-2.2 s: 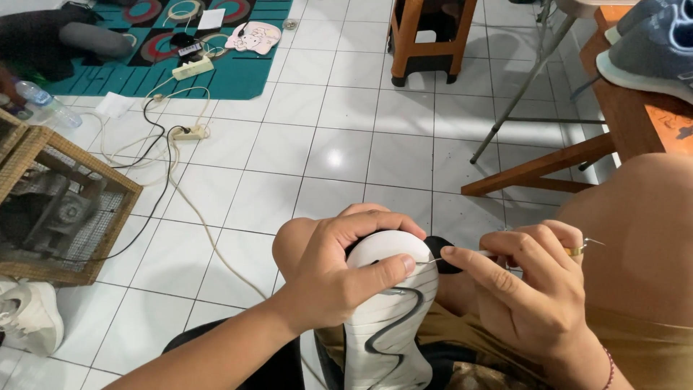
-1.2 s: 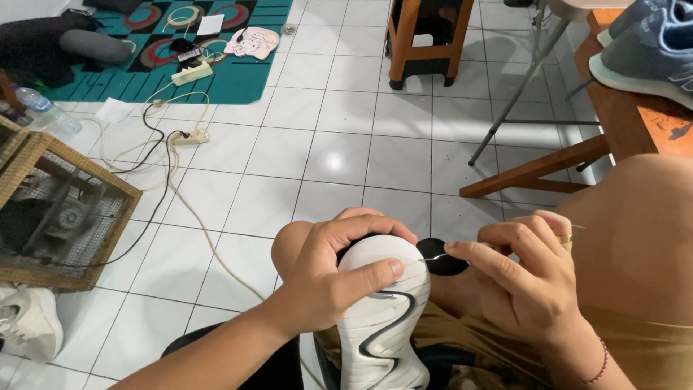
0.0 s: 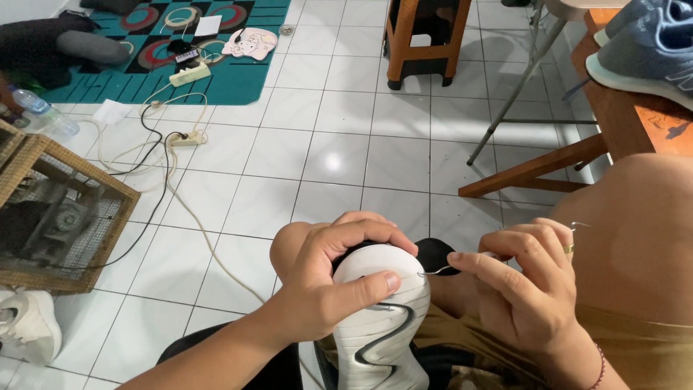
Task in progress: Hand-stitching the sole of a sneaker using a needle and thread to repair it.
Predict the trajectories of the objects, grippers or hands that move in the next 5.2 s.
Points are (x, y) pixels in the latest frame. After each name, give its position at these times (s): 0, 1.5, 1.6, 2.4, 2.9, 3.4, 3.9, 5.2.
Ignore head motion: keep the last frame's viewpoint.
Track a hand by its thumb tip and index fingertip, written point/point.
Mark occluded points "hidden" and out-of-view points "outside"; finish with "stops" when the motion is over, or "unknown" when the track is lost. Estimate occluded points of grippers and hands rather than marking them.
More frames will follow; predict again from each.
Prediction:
double-ended metal pick tool: (506, 252) (520, 273) (522, 274) (504, 271) (491, 276) (503, 267) (508, 259) (492, 275)
left hand: (396, 281)/(410, 257) (396, 282)/(413, 264) (395, 280)/(412, 263) (392, 264)/(413, 253) (391, 258)/(415, 251) stops
right hand: (493, 251)/(457, 253) (480, 244)/(454, 273) (480, 244)/(455, 275) (471, 264)/(447, 268) (457, 265)/(424, 269) (474, 263)/(436, 260) (483, 253)/(443, 254) (456, 273)/(428, 272)

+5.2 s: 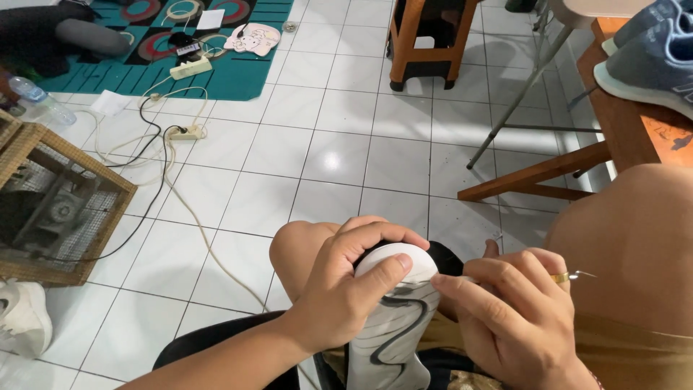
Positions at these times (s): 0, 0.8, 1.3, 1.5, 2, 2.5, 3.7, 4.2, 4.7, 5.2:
double-ended metal pick tool: (505, 281) (517, 266) (536, 248) (531, 248) (529, 248) (519, 254) (500, 263) (529, 242) (500, 267) (497, 266)
left hand: (406, 257)/(425, 251) (403, 255)/(424, 248) (393, 252)/(414, 244) (391, 247)/(412, 240) (393, 248)/(413, 241) (393, 246)/(414, 241) (401, 251)/(423, 245) (393, 251)/(417, 244) (396, 246)/(417, 241) (400, 249)/(420, 244)
right hand: (466, 277)/(438, 275) (509, 264)/(460, 265) (513, 243)/(486, 244) (518, 254)/(479, 247) (499, 246)/(479, 244) (517, 262)/(478, 248) (482, 263)/(443, 265) (501, 246)/(469, 244) (485, 264)/(446, 266) (492, 270)/(440, 266)

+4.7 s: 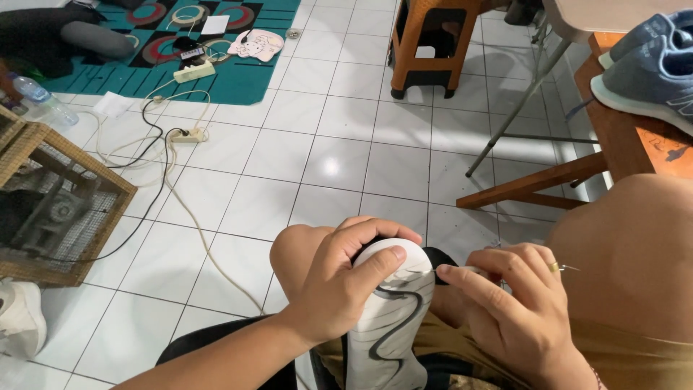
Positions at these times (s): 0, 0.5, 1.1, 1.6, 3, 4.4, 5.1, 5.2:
double-ended metal pick tool: (498, 270) (496, 269) (510, 252) (494, 268) (524, 247) (499, 264) (500, 268) (494, 269)
right hand: (484, 267)/(446, 268) (490, 273)/(441, 268) (498, 253)/(463, 251) (487, 266)/(447, 266) (509, 260)/(470, 248) (487, 262)/(446, 264) (490, 267)/(453, 267) (478, 268)/(443, 269)

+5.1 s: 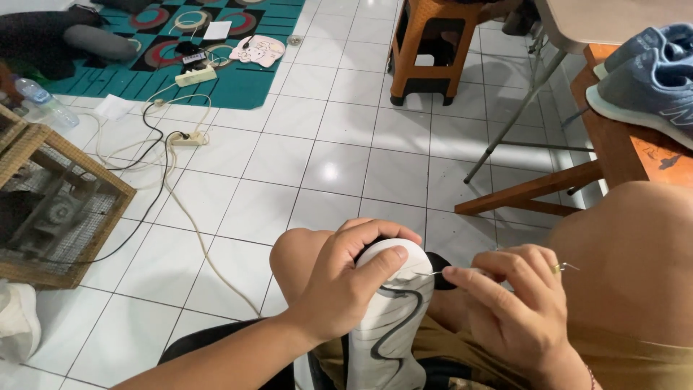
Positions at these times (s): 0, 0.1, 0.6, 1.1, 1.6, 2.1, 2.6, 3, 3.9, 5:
double-ended metal pick tool: (498, 270) (492, 272) (489, 271) (517, 245) (493, 268) (493, 268) (529, 247) (493, 270) (491, 274) (512, 243)
right hand: (489, 269)/(452, 269) (477, 270)/(442, 271) (476, 267)/(438, 270) (491, 248)/(465, 249) (482, 267)/(448, 270) (480, 267)/(442, 269) (509, 247)/(482, 247) (491, 275)/(445, 270) (483, 273)/(439, 272) (486, 244)/(472, 242)

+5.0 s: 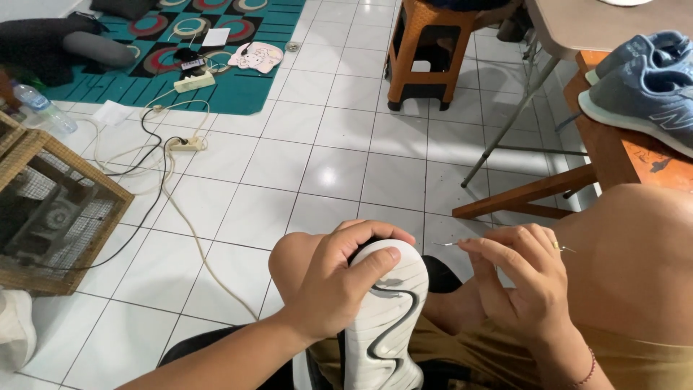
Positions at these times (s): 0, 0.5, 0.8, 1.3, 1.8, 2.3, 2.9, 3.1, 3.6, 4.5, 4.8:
double-ended metal pick tool: (505, 246) (502, 256) (494, 261) (482, 268) (490, 264) (507, 244) (500, 246) stops
right hand: (480, 247)/(466, 245) (485, 255)/(466, 256) (485, 262)/(459, 260) (472, 270)/(437, 270) (481, 262)/(446, 266) (480, 242)/(463, 241) (472, 247)/(460, 242) stops

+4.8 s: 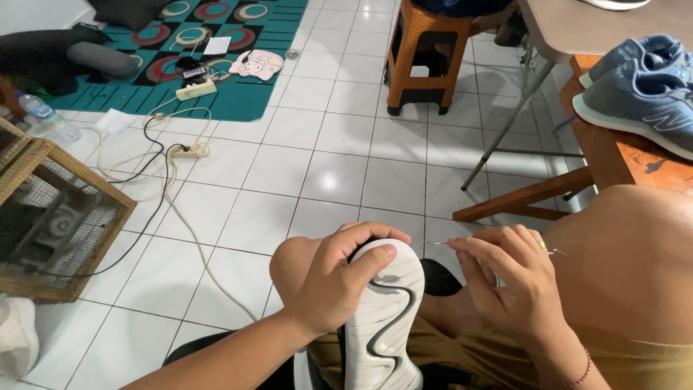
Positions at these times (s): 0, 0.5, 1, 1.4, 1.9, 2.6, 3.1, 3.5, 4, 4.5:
double-ended metal pick tool: (497, 247) (495, 247) (495, 247) (496, 246) (498, 253) (472, 276) (473, 273) (481, 264) (504, 249) (475, 269)
right hand: (467, 249)/(455, 245) (465, 250)/(453, 246) (464, 249)/(453, 245) (467, 251)/(454, 244) (473, 252)/(458, 251) (455, 278)/(425, 274) (454, 276)/(423, 272) (465, 264)/(439, 265) (478, 248)/(463, 246) (465, 273)/(435, 269)

